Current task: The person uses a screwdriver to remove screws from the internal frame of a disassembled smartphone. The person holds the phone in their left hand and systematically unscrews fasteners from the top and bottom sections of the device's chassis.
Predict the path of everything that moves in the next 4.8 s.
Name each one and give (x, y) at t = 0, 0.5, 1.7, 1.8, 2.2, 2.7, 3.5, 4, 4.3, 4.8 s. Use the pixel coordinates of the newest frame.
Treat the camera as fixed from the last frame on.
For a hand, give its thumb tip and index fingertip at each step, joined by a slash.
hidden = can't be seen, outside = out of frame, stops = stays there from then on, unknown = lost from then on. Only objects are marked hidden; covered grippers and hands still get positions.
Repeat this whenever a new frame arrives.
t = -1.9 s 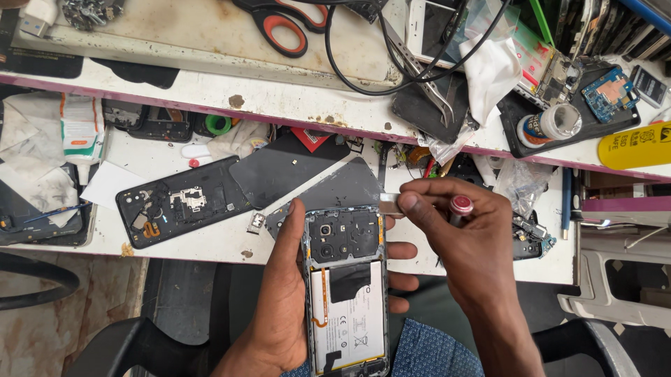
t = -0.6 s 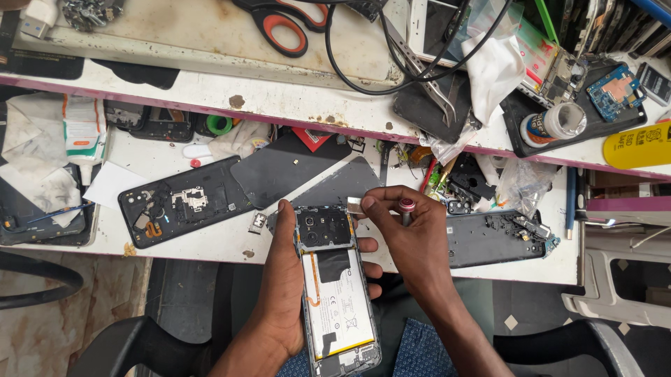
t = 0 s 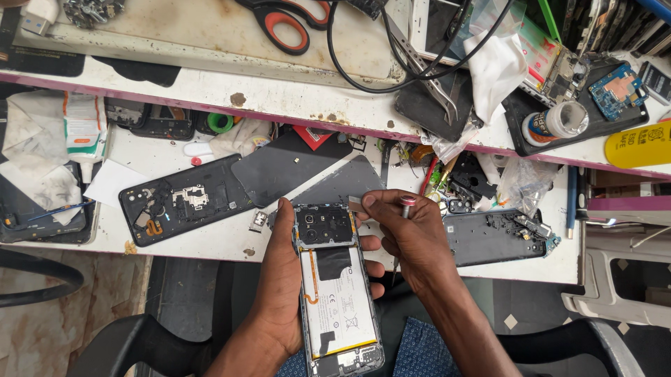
silver screwdriver with red cap: (405, 220) (409, 219) (404, 218) (407, 215) (409, 209) (430, 203) (419, 202) (415, 194) stops
small silver metal bar: (359, 204) (359, 201) (369, 205) (367, 204) (380, 200) stops
left hand: (276, 203)/(362, 216) (275, 202)/(360, 216) (283, 206)/(354, 231) (285, 207)/(354, 230) (284, 206)/(351, 231) (285, 205)/(360, 227) stops
right hand: (369, 202)/(366, 204) (372, 200)/(369, 198) (377, 198)/(368, 199) (371, 201)/(370, 197) (387, 196)/(388, 189) (467, 188)/(444, 192) (453, 183)/(428, 190) (393, 201)/(433, 164) (388, 199)/(431, 158) (397, 194)/(438, 159)

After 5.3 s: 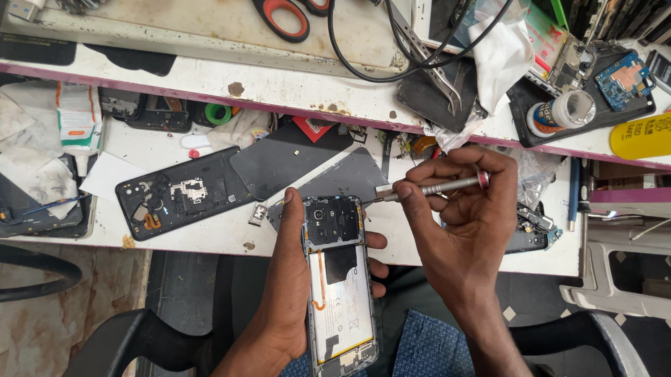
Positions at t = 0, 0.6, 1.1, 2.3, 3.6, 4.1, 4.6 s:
right hand: (405, 184)/(452, 155) (406, 194)/(450, 180) (402, 191)/(432, 174) (403, 195)/(431, 164) (423, 187)/(446, 154) (422, 187)/(450, 164) (417, 186)/(444, 159)

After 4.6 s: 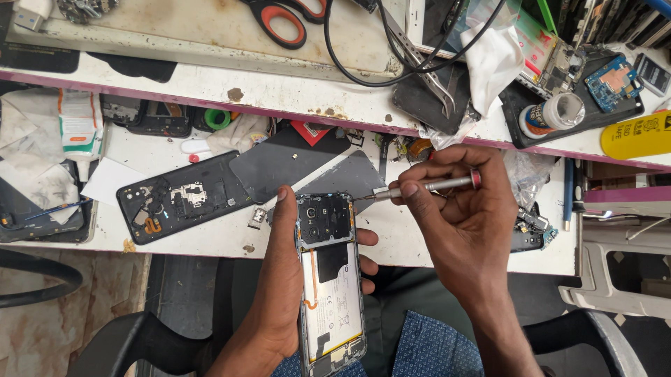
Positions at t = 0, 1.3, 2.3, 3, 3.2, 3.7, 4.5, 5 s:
opened smartphone with exposed battery: (330, 283) (334, 283) (337, 264) (417, 211) (417, 214) (389, 280) (318, 269) (308, 267)
silver screwdriver with red cap: (419, 188) (445, 234) (413, 300) (497, 253) (500, 259) (481, 256) (455, 251) (434, 235)
left hand: (277, 195)/(358, 216) (272, 188)/(370, 201) (244, 192)/(357, 183) (231, 184)/(362, 178) (227, 181)/(367, 184) (268, 200)/(413, 257) (231, 196)/(346, 206) (229, 190)/(330, 197)
right hand: (413, 184)/(439, 158) (421, 195)/(412, 192) (392, 322)/(389, 297) (488, 164)/(477, 166) (486, 161)/(474, 167) (399, 218)/(405, 215) (439, 234)/(460, 242) (414, 239)/(442, 227)

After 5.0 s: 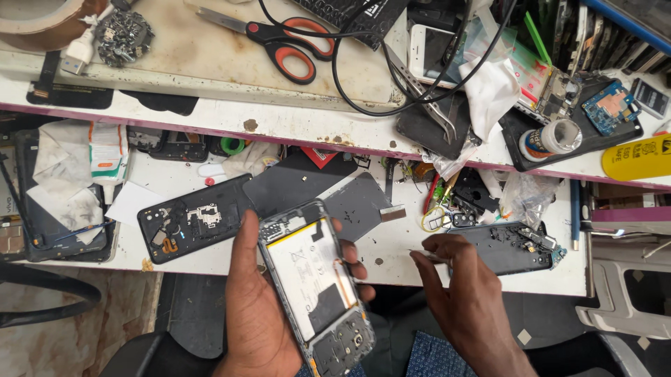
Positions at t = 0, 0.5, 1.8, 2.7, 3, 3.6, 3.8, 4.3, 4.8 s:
opened smartphone with exposed battery: (316, 290) (328, 302) (325, 304) (326, 305) (327, 306) (325, 304) stops
silver screwdriver with red cap: (437, 260) (446, 240) (402, 223) (397, 216) (397, 217) (399, 215) (397, 216) (398, 214) (407, 213)
left hand: (244, 218)/(337, 224) (272, 228)/(355, 228) (266, 228)/(348, 228) (272, 227)/(347, 229) stops
right hand: (419, 263)/(445, 252) (431, 236)/(487, 230) (388, 243)/(420, 214) (386, 224)/(409, 202) (381, 222)/(413, 204) (383, 221)/(416, 198) (381, 220)/(409, 201) (389, 223)/(408, 192) (391, 214)/(421, 192)

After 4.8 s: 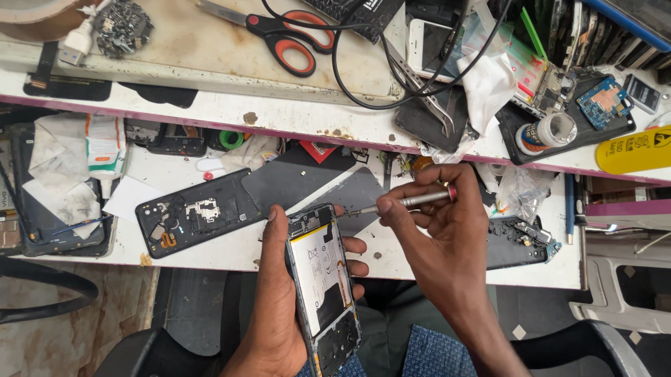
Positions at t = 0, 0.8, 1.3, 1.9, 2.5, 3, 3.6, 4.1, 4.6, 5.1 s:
opened smartphone with exposed battery: (323, 288) (334, 280) (330, 279) (335, 282) (333, 283) (335, 289) (334, 290) (340, 293) stops
silver screwdriver with red cap: (404, 202) (397, 206) (406, 202) (407, 200) (410, 198) (412, 188) (409, 198) (422, 200) (430, 191) (419, 191)
left hand: (270, 210)/(343, 214) (282, 207)/(352, 208) (278, 206)/(344, 207) (281, 205)/(358, 203) (283, 208)/(360, 203) (281, 207)/(367, 202) (281, 211)/(362, 207) (291, 213)/(369, 211) (294, 214)/(376, 213) (288, 213)/(368, 211)
right hand: (389, 204)/(419, 182) (390, 211)/(412, 185) (401, 205)/(427, 179) (397, 200)/(425, 180) (394, 195)/(427, 184) (396, 185)/(433, 165) (391, 200)/(424, 182) (408, 205)/(436, 159) (484, 174)/(421, 177) (486, 163)/(448, 161)

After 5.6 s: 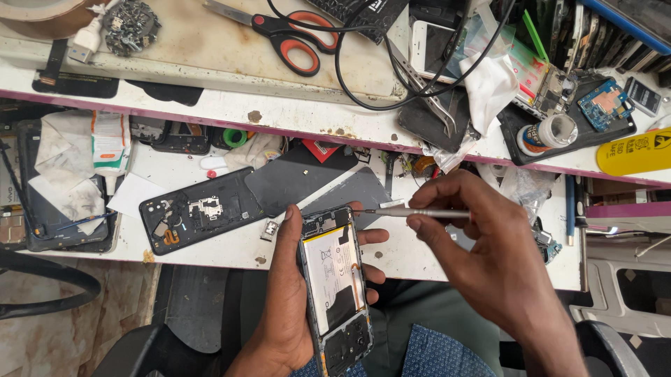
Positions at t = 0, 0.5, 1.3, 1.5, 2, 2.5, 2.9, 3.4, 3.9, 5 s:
silver screwdriver with red cap: (415, 213) (416, 207) (419, 206) (407, 209) (399, 210) (423, 221) (419, 221) (413, 221) (402, 205) (410, 208)
right hand: (413, 219)/(424, 203) (409, 202)/(426, 168) (411, 205)/(429, 177) (397, 207)/(413, 179) (394, 210)/(408, 184) (414, 219)/(438, 191) (404, 217)/(429, 188) (384, 214)/(397, 191) (373, 232)/(378, 188) (388, 230)/(390, 186)

